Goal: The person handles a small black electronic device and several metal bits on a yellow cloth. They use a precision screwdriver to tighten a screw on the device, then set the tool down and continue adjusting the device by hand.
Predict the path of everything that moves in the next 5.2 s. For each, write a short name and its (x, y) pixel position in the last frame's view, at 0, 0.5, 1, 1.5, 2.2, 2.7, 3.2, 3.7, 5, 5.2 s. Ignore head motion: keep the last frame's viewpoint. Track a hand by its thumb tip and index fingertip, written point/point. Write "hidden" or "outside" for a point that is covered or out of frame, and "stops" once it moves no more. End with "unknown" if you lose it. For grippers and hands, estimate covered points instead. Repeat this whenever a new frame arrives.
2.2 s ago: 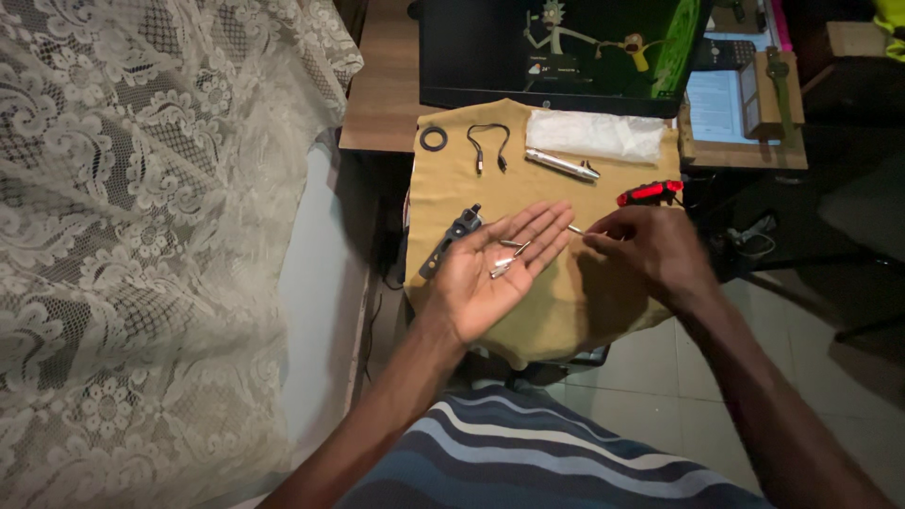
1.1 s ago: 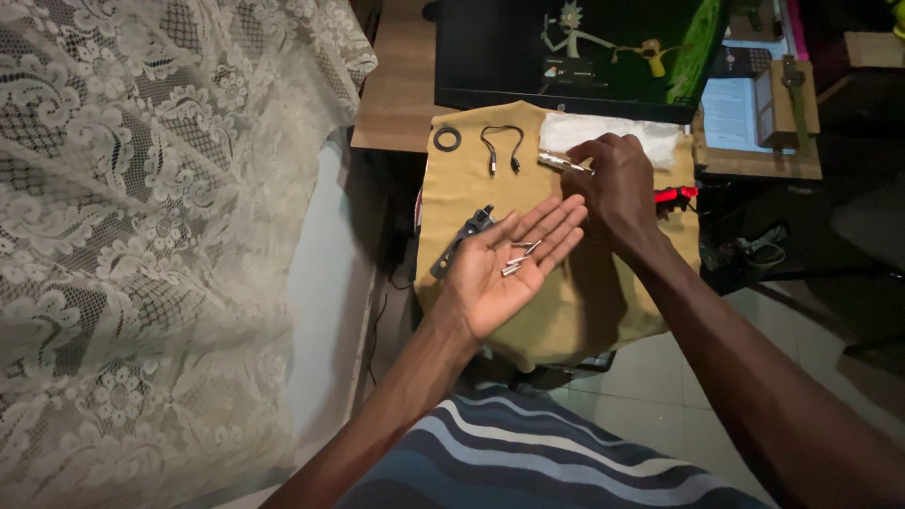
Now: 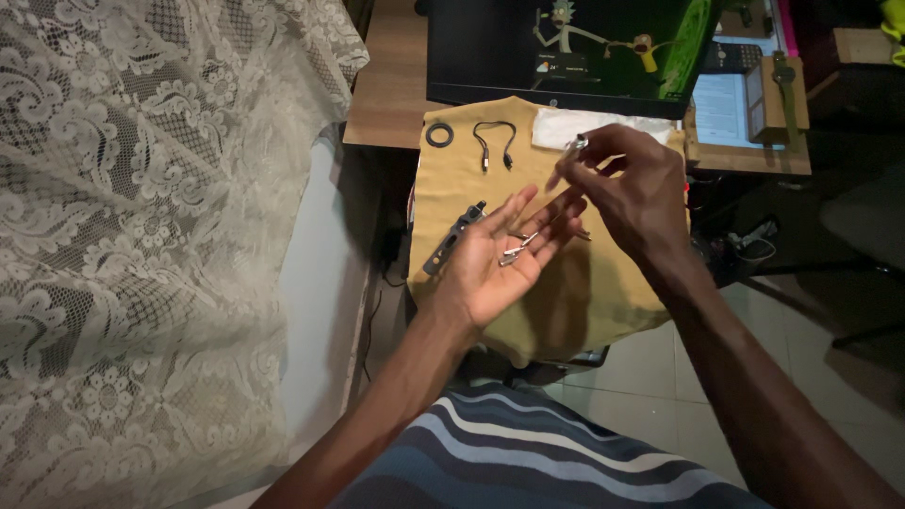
silver precision screwdriver handle: (566, 163) (536, 196) (535, 192) (545, 191) (541, 197) (547, 196) stops
left hand: (510, 201)/(536, 189) (507, 180)/(554, 173) (503, 188)/(543, 181) (513, 184)/(557, 177) (516, 184)/(555, 180) (521, 184)/(558, 183) (523, 183)/(559, 179) (525, 180)/(563, 176) stops
right hand: (569, 166)/(580, 155) (544, 203)/(548, 179) (542, 203)/(552, 184) (520, 224)/(523, 224) (572, 179)/(578, 177) (570, 175)/(573, 166) (578, 171)/(573, 164) (585, 174)/(581, 161) (549, 236)/(540, 221) (548, 240)/(540, 225)

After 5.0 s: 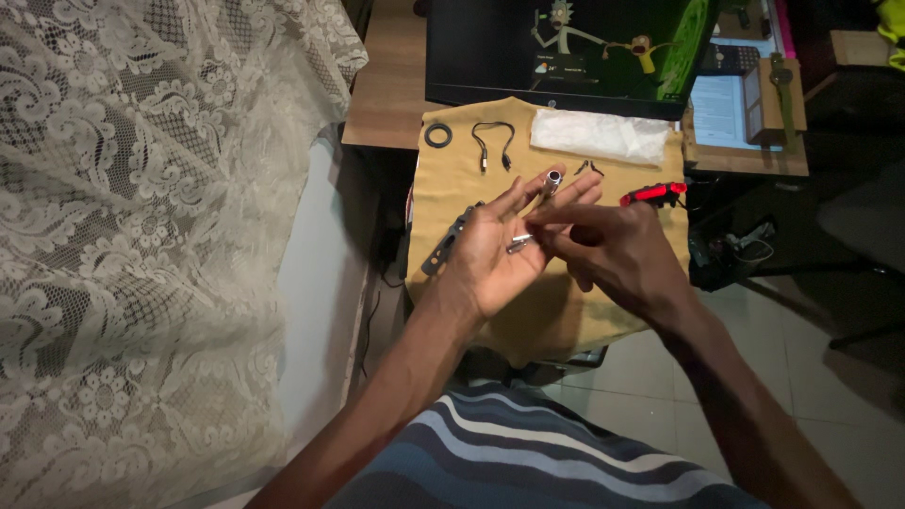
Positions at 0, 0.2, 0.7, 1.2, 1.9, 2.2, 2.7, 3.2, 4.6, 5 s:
silver precision screwdriver handle: (547, 191) (545, 191) (544, 190) (545, 197) (546, 210) (547, 208) stops
right hand: (546, 237)/(538, 222) (545, 242)/(537, 227) (546, 245)/(552, 229) (573, 213)/(581, 202) (566, 201)/(572, 184) (568, 205)/(573, 188) (557, 220)/(562, 206) (531, 257)/(522, 236) (580, 197)/(580, 180) (582, 193)/(580, 177)

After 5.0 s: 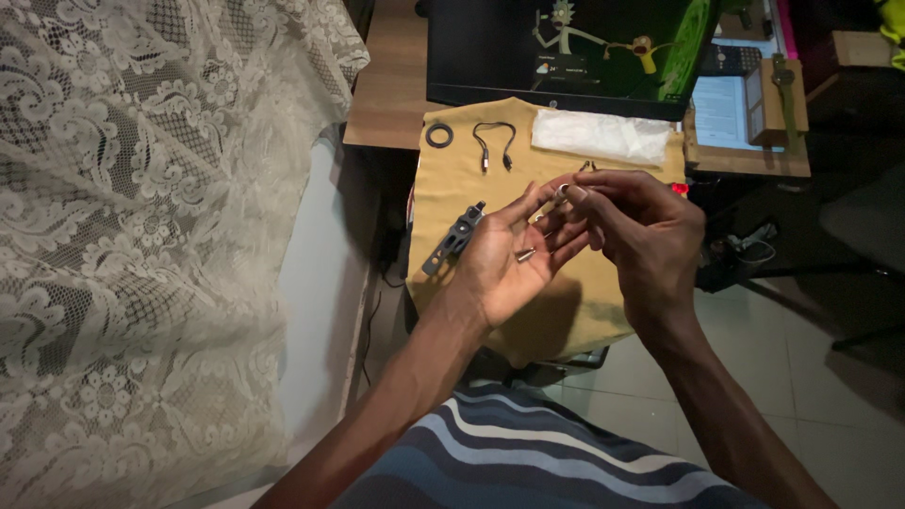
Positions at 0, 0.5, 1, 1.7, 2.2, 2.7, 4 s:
left hand: (529, 182)/(574, 179) (530, 181)/(573, 176) (527, 186)/(569, 180) (527, 181)/(578, 177) (522, 185)/(570, 178) (534, 182)/(582, 177) (533, 172)/(588, 164)
right hand: (584, 195)/(582, 179) (584, 206)/(588, 190) (563, 224)/(567, 207) (531, 264)/(523, 248) (546, 243)/(551, 229) (583, 193)/(588, 178) (552, 239)/(543, 220)

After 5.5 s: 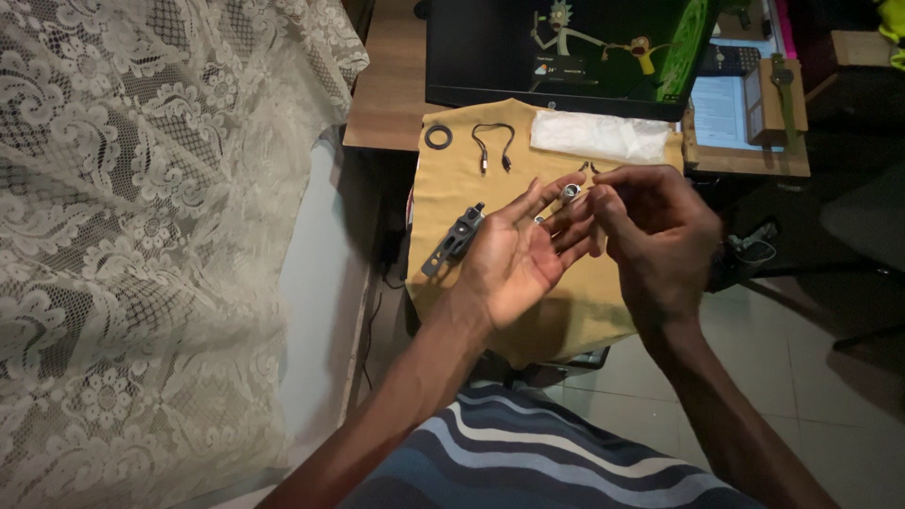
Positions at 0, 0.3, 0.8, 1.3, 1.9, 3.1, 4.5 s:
silver precision screwdriver handle: (557, 204) (557, 203) (560, 207) (557, 204) (488, 192) (527, 216) (560, 219)
small silver screwdriver end cap: hidden hidden hidden hidden (538, 225) (599, 197) (574, 211)
left hand: (532, 180)/(583, 177) (535, 179)/(585, 176) (537, 182)/(581, 181) (535, 182)/(582, 178) (478, 180)/(503, 168) (515, 207)/(540, 199) (549, 214)/(568, 204)
right hand: (600, 190)/(604, 179) (596, 188)/(598, 180) (602, 190)/(598, 182) (586, 200)/(584, 184) (562, 213)/(572, 188) (596, 203)/(604, 178) (575, 222)/(589, 200)

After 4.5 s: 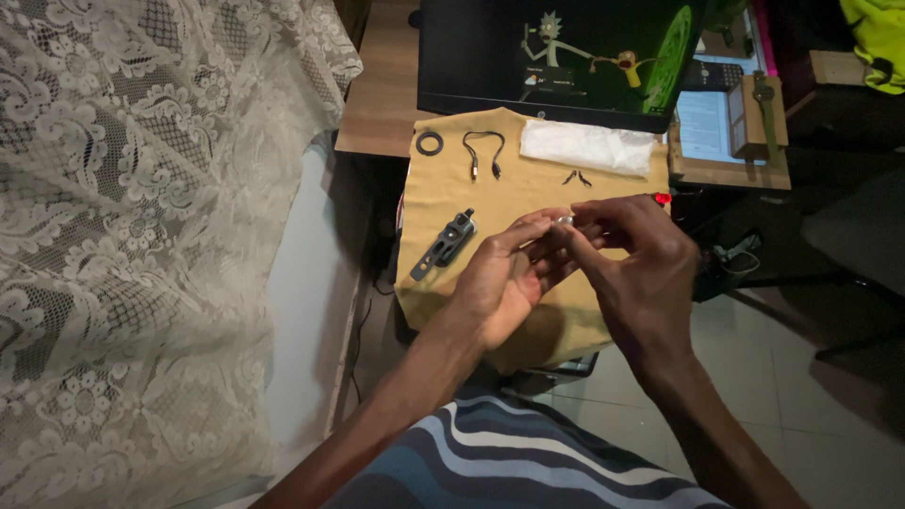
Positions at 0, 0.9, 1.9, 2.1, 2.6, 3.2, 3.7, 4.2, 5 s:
small silver screwdriver end cap: (566, 221) (578, 224) (578, 224) (581, 224) hidden hidden (574, 241) stops
left hand: (541, 223)/(560, 213) (547, 220)/(565, 214) (545, 221)/(566, 214) (547, 221)/(567, 215) (548, 226)/(563, 223) (549, 229)/(562, 228) (548, 230)/(561, 228) (559, 231)/(571, 238) (551, 217)/(568, 191)
right hand: (566, 231)/(580, 210) (574, 232)/(587, 224) (577, 229)/(586, 229) (576, 231)/(590, 223) (576, 234)/(586, 238) (574, 236)/(581, 239) (573, 248)/(579, 246) (575, 248)/(569, 275) (567, 250)/(564, 269)

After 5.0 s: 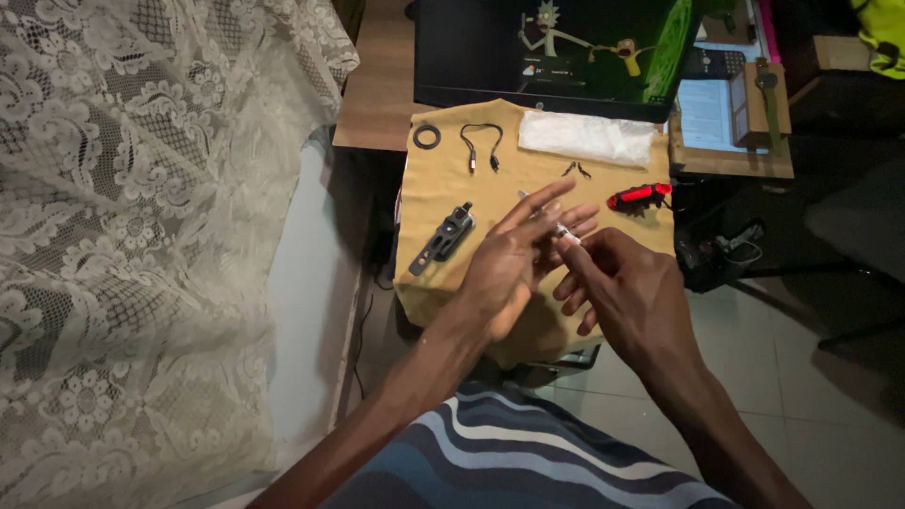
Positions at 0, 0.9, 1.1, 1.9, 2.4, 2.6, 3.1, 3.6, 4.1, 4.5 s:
silver precision screwdriver handle: (550, 221) (555, 223) (571, 225) (651, 224) (645, 227) (645, 225) (644, 225) (643, 226) (646, 225) (654, 227)
left hand: (550, 211)/(567, 185) (560, 224)/(569, 216) (572, 244)/(588, 232) (564, 229)/(566, 214) (562, 233)/(560, 235) (562, 231)/(561, 236) (562, 234)/(560, 229) (563, 236)/(551, 227) (580, 241)/(568, 226) (571, 241)/(556, 242)
right hand: (566, 244)/(564, 263) (577, 261)/(558, 276) (578, 260)/(565, 260) (659, 248)/(647, 253) (658, 250)/(649, 251) (658, 250)/(650, 250) (658, 250)/(648, 249) (661, 250)/(651, 248) (667, 248)/(656, 248) (674, 250)/(666, 248)

